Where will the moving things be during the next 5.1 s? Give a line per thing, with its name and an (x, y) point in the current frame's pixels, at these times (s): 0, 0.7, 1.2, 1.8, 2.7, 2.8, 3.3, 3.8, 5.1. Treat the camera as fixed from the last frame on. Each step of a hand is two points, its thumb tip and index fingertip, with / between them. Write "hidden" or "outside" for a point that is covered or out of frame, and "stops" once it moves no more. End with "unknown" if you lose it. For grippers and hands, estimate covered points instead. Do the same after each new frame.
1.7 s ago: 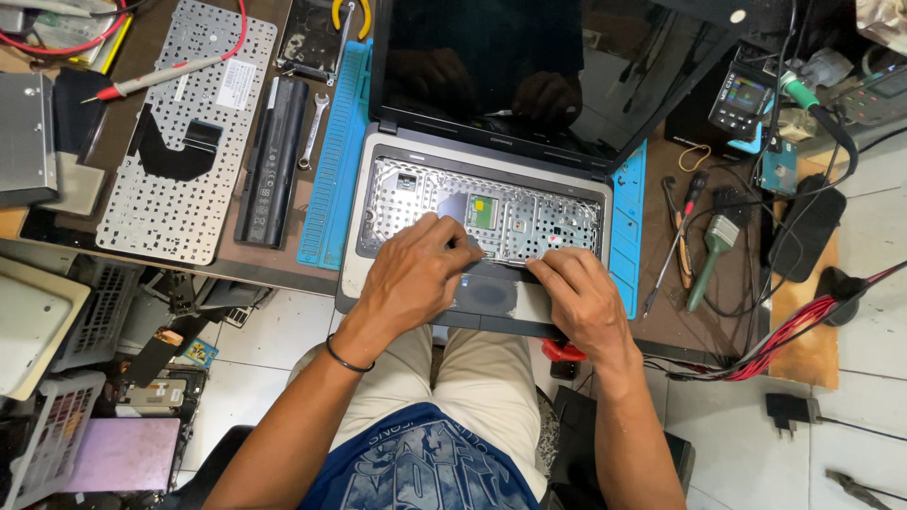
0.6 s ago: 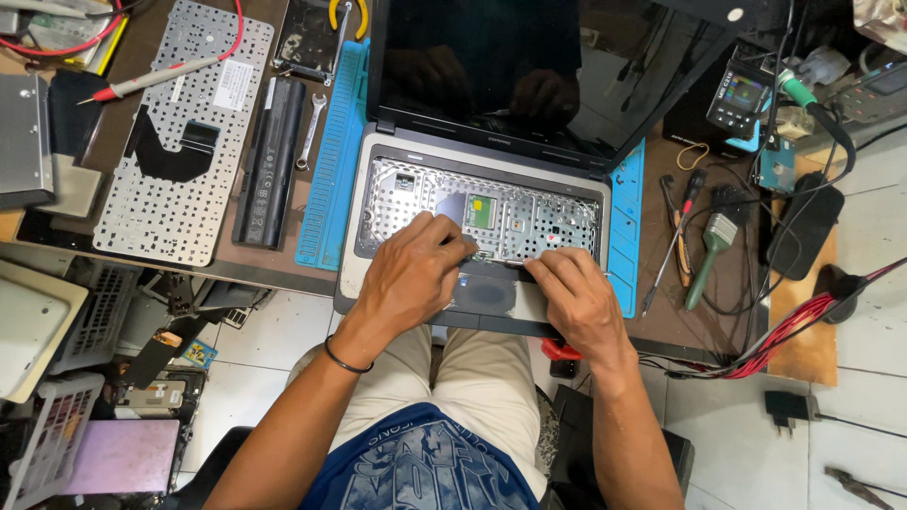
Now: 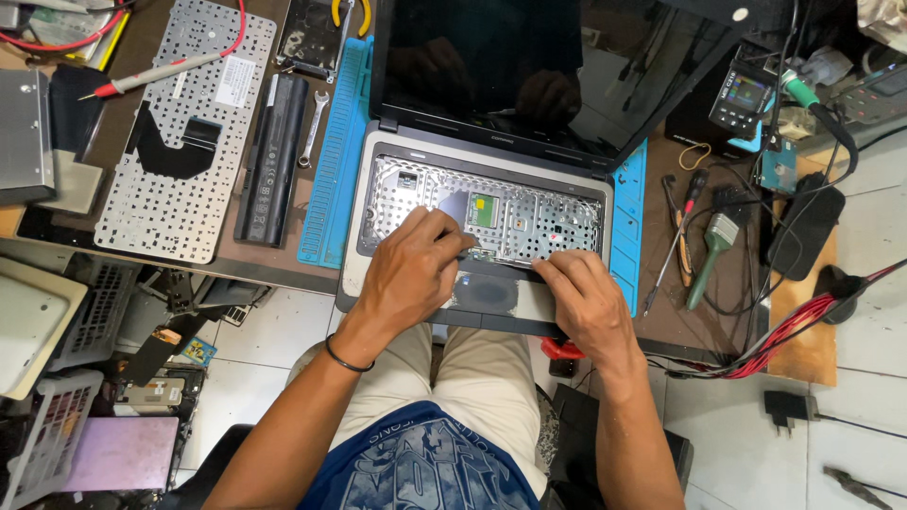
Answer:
metal tweezers: (510, 262) (493, 282) (503, 274) (508, 271) (506, 266) (506, 266) (508, 266) (480, 261) (515, 273)
left hand: (449, 252)/(468, 249) (433, 239)/(461, 239) (461, 265)/(482, 260) (477, 273)/(480, 273) (477, 260)/(488, 255) (477, 261)/(487, 256) (476, 261)/(482, 258) (477, 263)/(481, 265) (483, 271)/(483, 271)
right hand: (556, 270)/(535, 264) (529, 285)/(512, 281) (536, 278)/(522, 275) (536, 275)/(523, 272) (534, 269)/(524, 264) (535, 269)/(526, 263) (538, 270)/(529, 262) (485, 261)/(485, 252) (535, 280)/(528, 265)

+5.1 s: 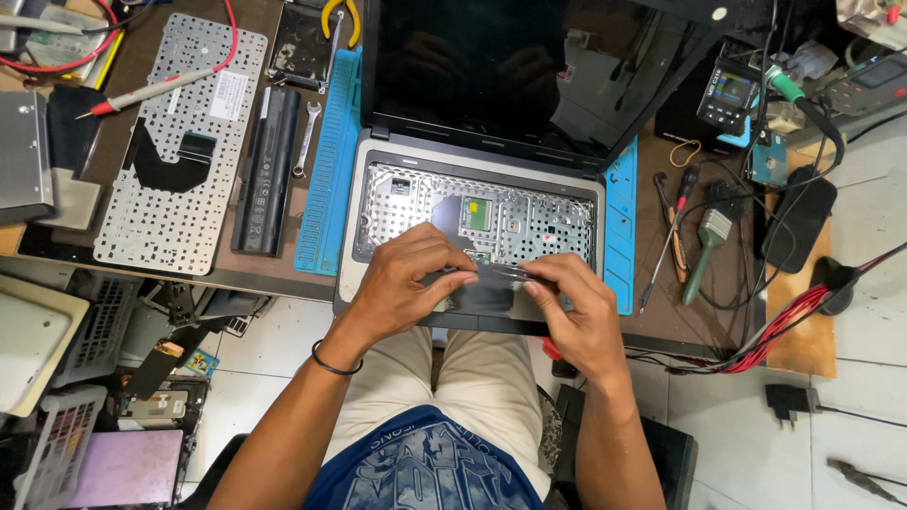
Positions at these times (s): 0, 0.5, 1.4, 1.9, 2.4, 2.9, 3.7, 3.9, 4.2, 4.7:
left hand: (475, 272)/(475, 272) (476, 274)/(478, 273) (465, 255)/(471, 251) (451, 240)/(456, 239) (450, 239)/(457, 240) (451, 239)/(458, 240) (457, 246)/(466, 244) (455, 262)/(473, 257) (457, 268)/(474, 263) (444, 260)/(466, 246)

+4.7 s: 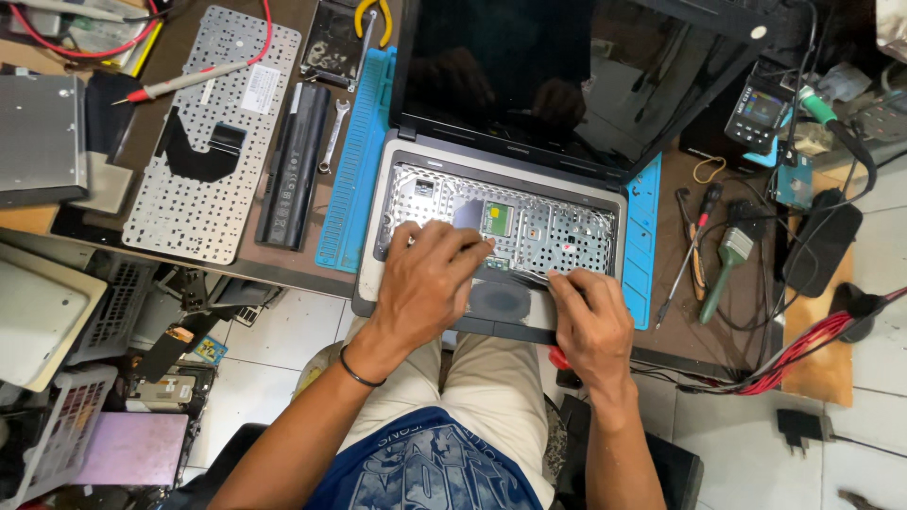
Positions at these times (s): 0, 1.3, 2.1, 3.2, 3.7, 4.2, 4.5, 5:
metal tweezers: (533, 278) (464, 194) (461, 195) (456, 190) stops
left hand: (466, 263)/(489, 250) (400, 193)/(419, 181) (429, 177)/(418, 184) (420, 178)/(416, 182) (409, 182)/(416, 176) stops
right hand: (558, 284)/(551, 278) (474, 200)/(471, 191) (473, 201)/(469, 196) (473, 198)/(466, 188) (467, 199)/(462, 190) (466, 192)/(466, 191) stops

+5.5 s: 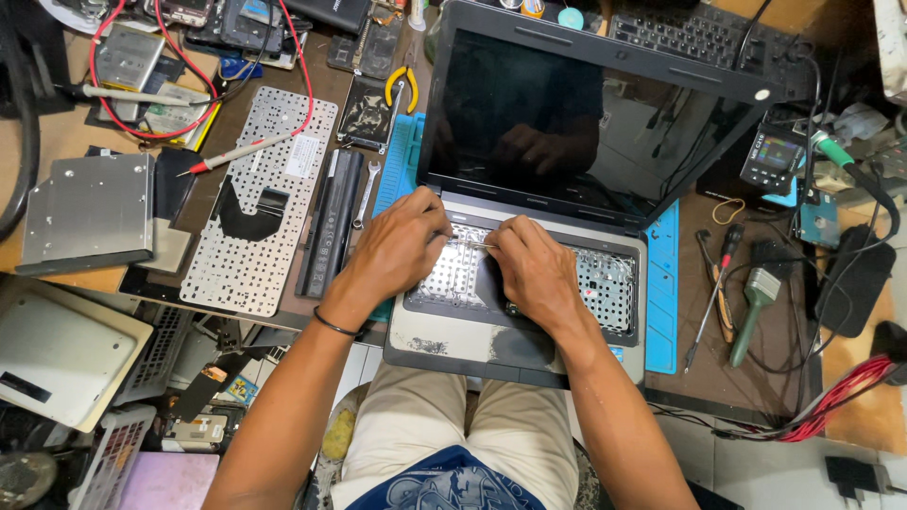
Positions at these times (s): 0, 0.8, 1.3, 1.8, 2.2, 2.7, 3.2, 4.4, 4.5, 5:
metal tweezers: (478, 245) (479, 244) (478, 245) (478, 246) (476, 248) (481, 251) (485, 246) (490, 246) (494, 246) (593, 220)
right hand: (489, 246)/(490, 246) (491, 247)/(489, 243) (490, 246)/(490, 245) (491, 250)/(490, 249) (488, 252)/(489, 251) (492, 253)/(490, 251) (498, 250)/(496, 247) (507, 243)/(507, 245) (505, 246)/(503, 245) (604, 231)/(602, 216)

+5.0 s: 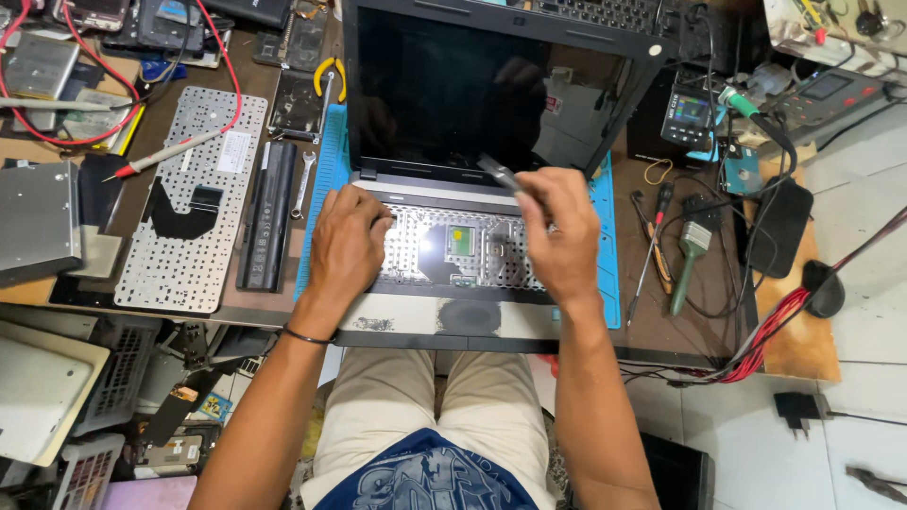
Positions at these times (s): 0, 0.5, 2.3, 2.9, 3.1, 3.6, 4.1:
metal tweezers: (507, 178) (628, 272) (610, 273) stops
black laptop keyboard with silver perforated back: (193, 198) (193, 198) (193, 198) (193, 198) (190, 194) (200, 200) (175, 163)
left hand: (388, 223)/(388, 220) (371, 242)/(390, 231) unknown
right hand: (523, 190)/(519, 175) (627, 298)/(640, 277) (590, 322)/(573, 291) stops

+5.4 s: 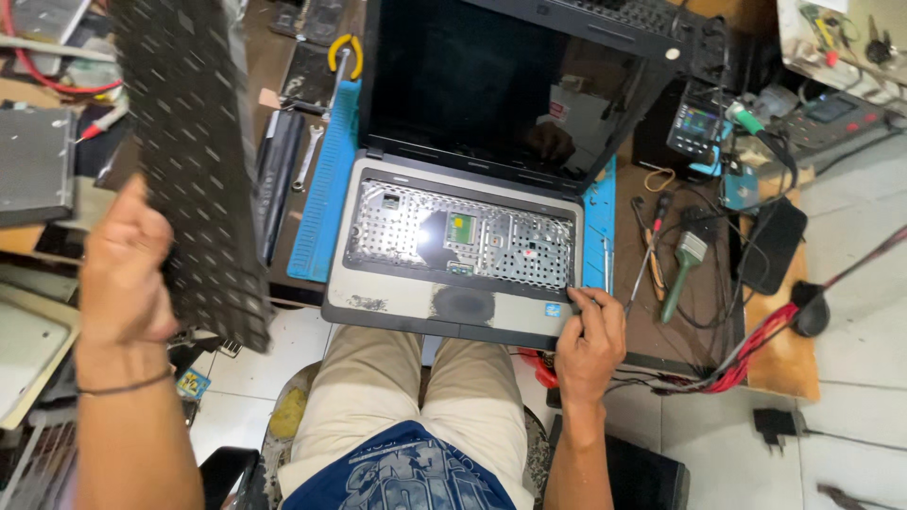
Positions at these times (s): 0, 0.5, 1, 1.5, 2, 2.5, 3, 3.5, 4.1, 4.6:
black laptop keyboard with silver perforated back: (191, 156) (394, 185) (397, 228) (421, 238) (422, 233) (439, 244) (493, 228) (481, 256) (526, 217) (529, 232)
left hand: (166, 215)/(162, 216) (351, 226)/(380, 220) (375, 257)/(377, 289) (380, 260)/(426, 264) (358, 260)/(386, 304) (378, 254)/(409, 248) (421, 215)/(441, 204) (441, 321)/(459, 211) (430, 259)/(473, 216) (452, 283)/(495, 212)
right hand: (588, 318)/(572, 292) (576, 305)/(566, 283) (411, 321)/(418, 226) (389, 279)/(483, 211) (396, 271)/(479, 199) (487, 294)/(484, 272) (598, 290)/(569, 257) (583, 270)/(565, 268) (524, 280)/(545, 235) (499, 256)/(530, 225)

